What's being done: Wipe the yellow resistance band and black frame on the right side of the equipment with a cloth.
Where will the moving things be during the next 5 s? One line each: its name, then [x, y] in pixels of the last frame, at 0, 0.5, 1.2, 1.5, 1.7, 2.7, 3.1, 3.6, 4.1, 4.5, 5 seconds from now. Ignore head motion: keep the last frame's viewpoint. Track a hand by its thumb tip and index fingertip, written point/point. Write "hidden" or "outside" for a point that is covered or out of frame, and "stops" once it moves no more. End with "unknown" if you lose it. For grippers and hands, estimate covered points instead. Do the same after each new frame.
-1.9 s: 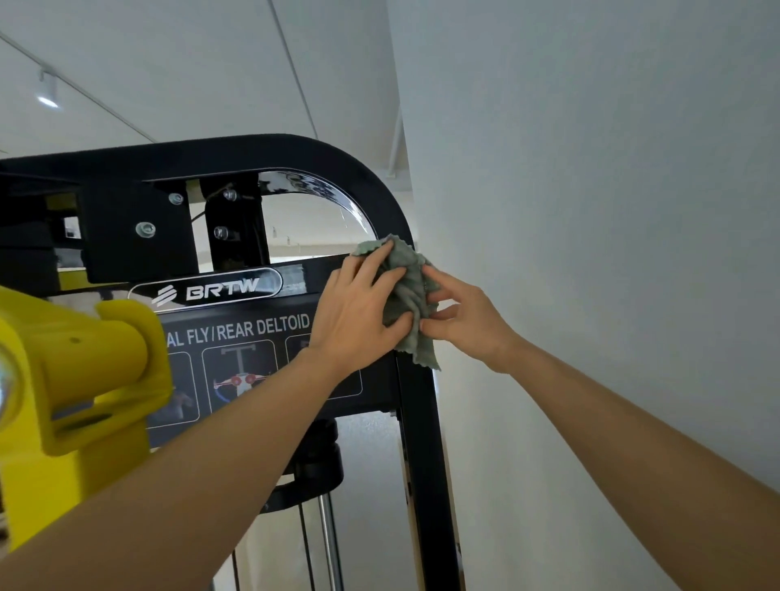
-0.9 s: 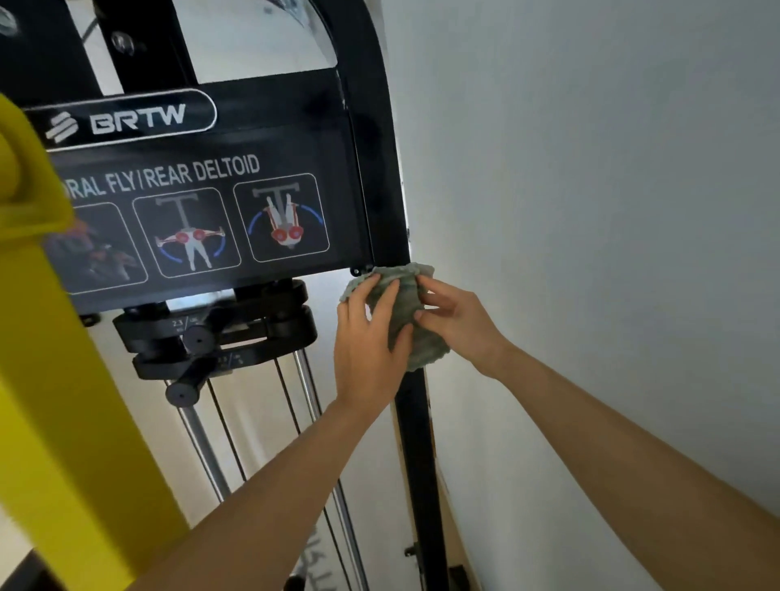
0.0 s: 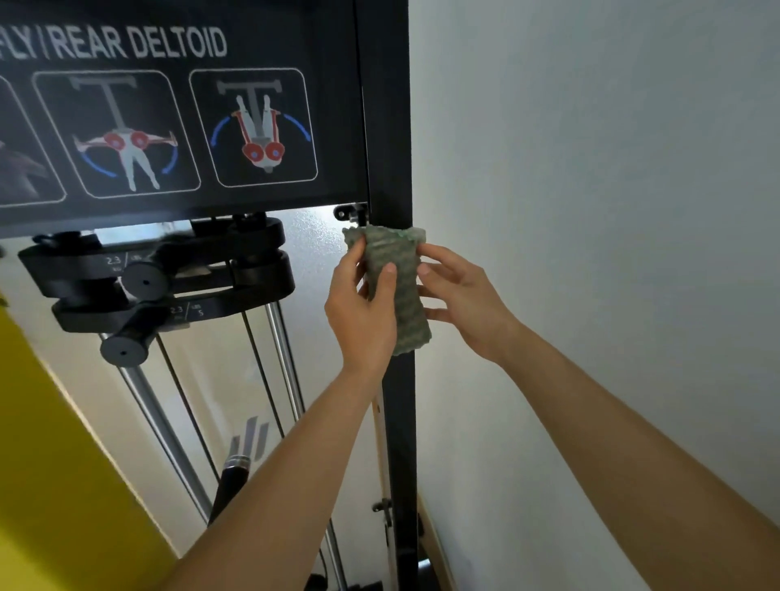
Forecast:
gray-green cleaning cloth: [396, 284] [399, 347] [404, 457] [408, 502] [410, 530] outside outside outside outside outside outside
left hand: [388, 264]/[363, 238] [390, 363]/[368, 328] [393, 468]/[381, 443] [402, 516]/[391, 492] [404, 539]/[396, 516] outside outside outside outside outside outside
right hand: [418, 264]/[409, 244] [408, 359]/[412, 311] [417, 465]/[410, 431] [412, 516]/[413, 483] [412, 547]/[415, 513] outside/[417, 590] outside outside outside outside outside

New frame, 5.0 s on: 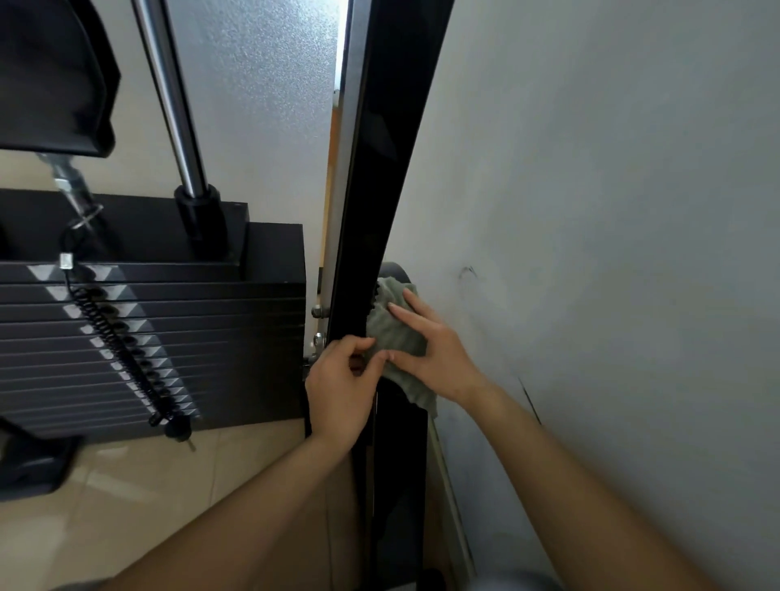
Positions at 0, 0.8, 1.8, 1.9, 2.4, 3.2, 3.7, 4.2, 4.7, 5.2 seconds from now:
gray-green cleaning cloth: [397, 339] [400, 371] [399, 505] [400, 520] [399, 574] [399, 437] [385, 379] [358, 404] [337, 402] [357, 423]
left hand: [384, 351]/[375, 341] [384, 370]/[369, 354] [387, 511]/[364, 509] [385, 529]/[365, 527] [389, 581]/[379, 572] [383, 408]/[379, 407] [379, 345]/[394, 335] [355, 373]/[368, 344] [321, 386]/[318, 375] [341, 396]/[362, 401]
right hand: [387, 356]/[391, 307] [408, 364]/[416, 309] [414, 471]/[418, 463] [413, 483]/[418, 479] [405, 538]/[402, 539] [418, 410]/[416, 398] [409, 342]/[402, 333] [379, 366]/[357, 352] [385, 407]/[388, 339] [390, 406]/[385, 345]

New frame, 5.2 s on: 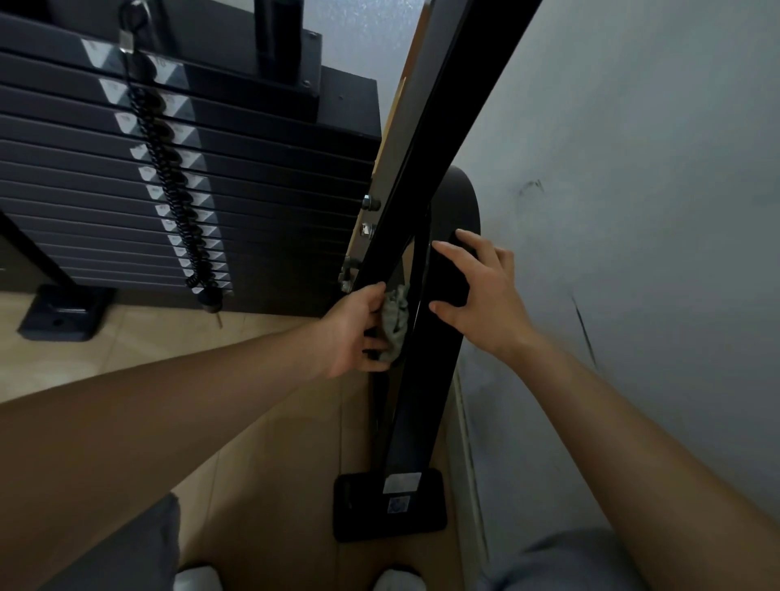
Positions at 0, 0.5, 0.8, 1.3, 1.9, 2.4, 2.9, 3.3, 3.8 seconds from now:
gray-green cleaning cloth: [394, 319] [395, 290] [390, 323] [395, 300] [395, 303] [393, 323] [375, 390] [383, 348] [374, 325]
left hand: [383, 289]/[400, 300] [381, 288]/[395, 275] [380, 315]/[395, 311] [374, 255]/[407, 289] [382, 267]/[410, 291] [381, 288]/[409, 311] [385, 351]/[396, 378] [384, 329]/[391, 340] [372, 312]/[378, 314]

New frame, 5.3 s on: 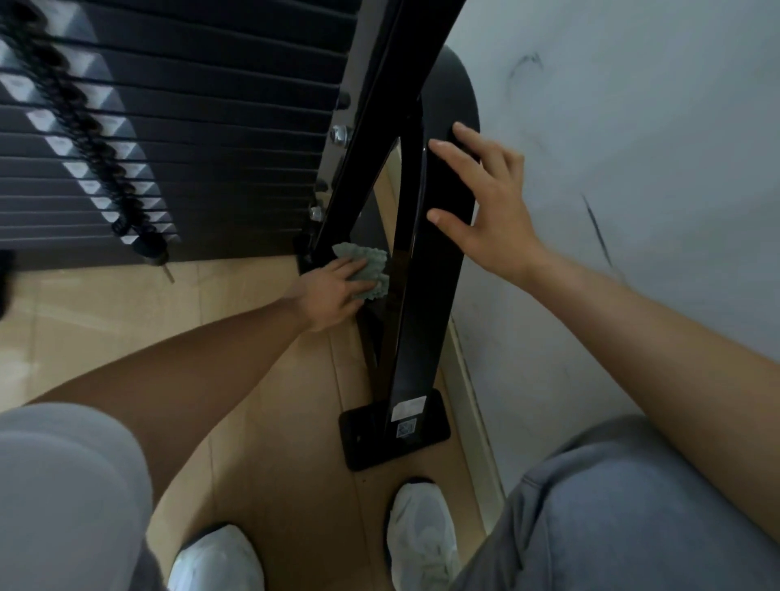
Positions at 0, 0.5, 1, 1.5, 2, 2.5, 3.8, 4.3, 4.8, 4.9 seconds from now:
gray-green cleaning cloth: [364, 269] [367, 292] [362, 261] [351, 312] [348, 314] [350, 315] [369, 193] [410, 110] [415, 139] [414, 130]
left hand: [363, 299]/[375, 278] [359, 314]/[371, 298] [362, 282]/[364, 265] [354, 312]/[353, 309] [348, 282]/[362, 313] [345, 281]/[359, 311] [360, 170]/[354, 172] [404, 80]/[412, 84] [406, 96]/[420, 105] [393, 49]/[400, 64]
right hand: [430, 211]/[439, 146] [428, 212]/[453, 142] [424, 200]/[480, 129] [425, 200]/[472, 132] [424, 199]/[469, 130] [424, 199]/[470, 129] [420, 203]/[472, 125] [436, 154]/[440, 76] [440, 142]/[458, 125] [451, 132]/[464, 127]

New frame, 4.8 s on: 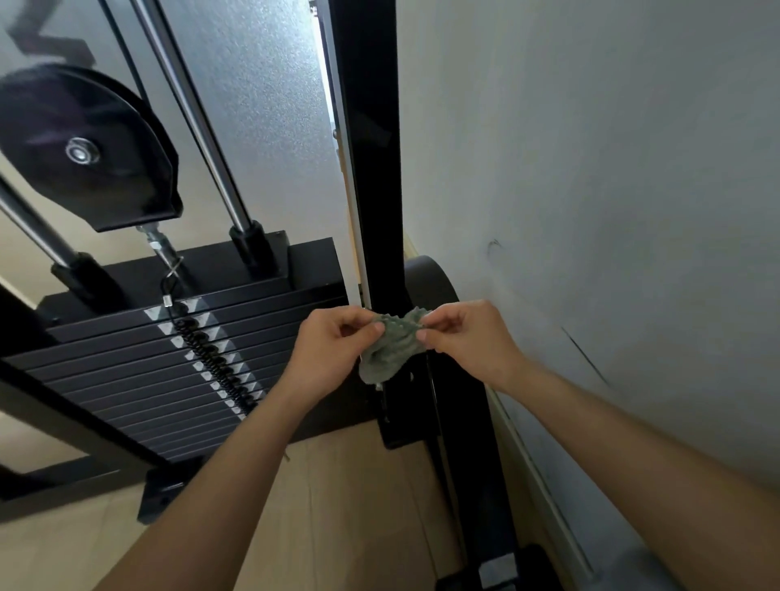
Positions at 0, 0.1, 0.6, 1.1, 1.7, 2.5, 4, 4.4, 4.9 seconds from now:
gray-green cleaning cloth: [392, 344] [392, 337] [387, 288] [382, 233] [368, 53] hidden hidden hidden hidden
left hand: [378, 325]/[388, 326] [364, 306]/[371, 310] [360, 283]/[355, 260] [359, 225]/[344, 183] outside unknown
right hand: [416, 335]/[417, 327] [424, 326]/[425, 324] [393, 274]/[394, 245] [394, 220]/[401, 173] outside unknown

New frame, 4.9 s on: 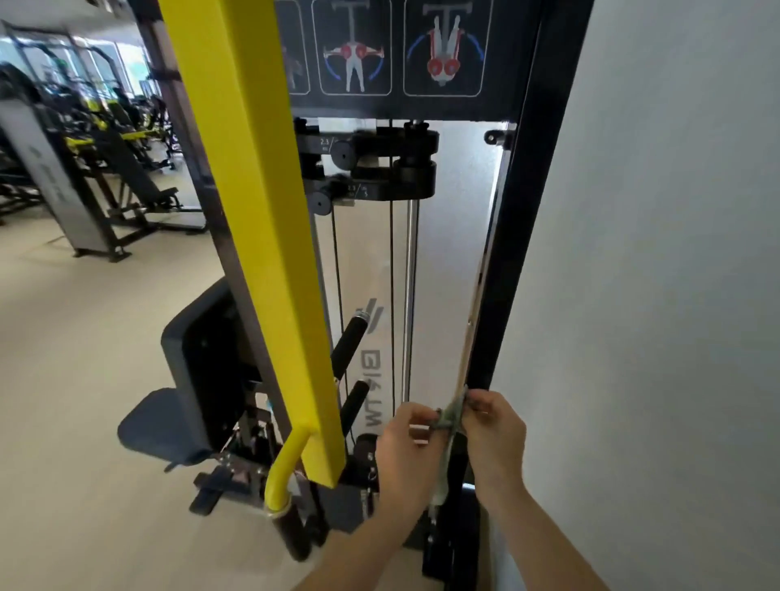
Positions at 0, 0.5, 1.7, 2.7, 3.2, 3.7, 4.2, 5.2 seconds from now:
gray-green cleaning cloth: [447, 439] [285, 437] [287, 402] [289, 411] [290, 429] [218, 501] [188, 395] [257, 352]
left hand: [443, 429]/[438, 422] [264, 437]/[253, 426] [273, 406]/[266, 391] [265, 400]/[268, 380] [281, 423]/[276, 427] [218, 516]/[205, 514] [176, 390]/[170, 383] [186, 353]/[186, 326]
right hand: [465, 408]/[458, 397] [303, 433]/[300, 421] [313, 410]/[315, 400] [314, 413]/[313, 389] [307, 437]/[313, 422] [217, 520]/[216, 506] [211, 399]/[209, 391] [256, 352]/[269, 348]

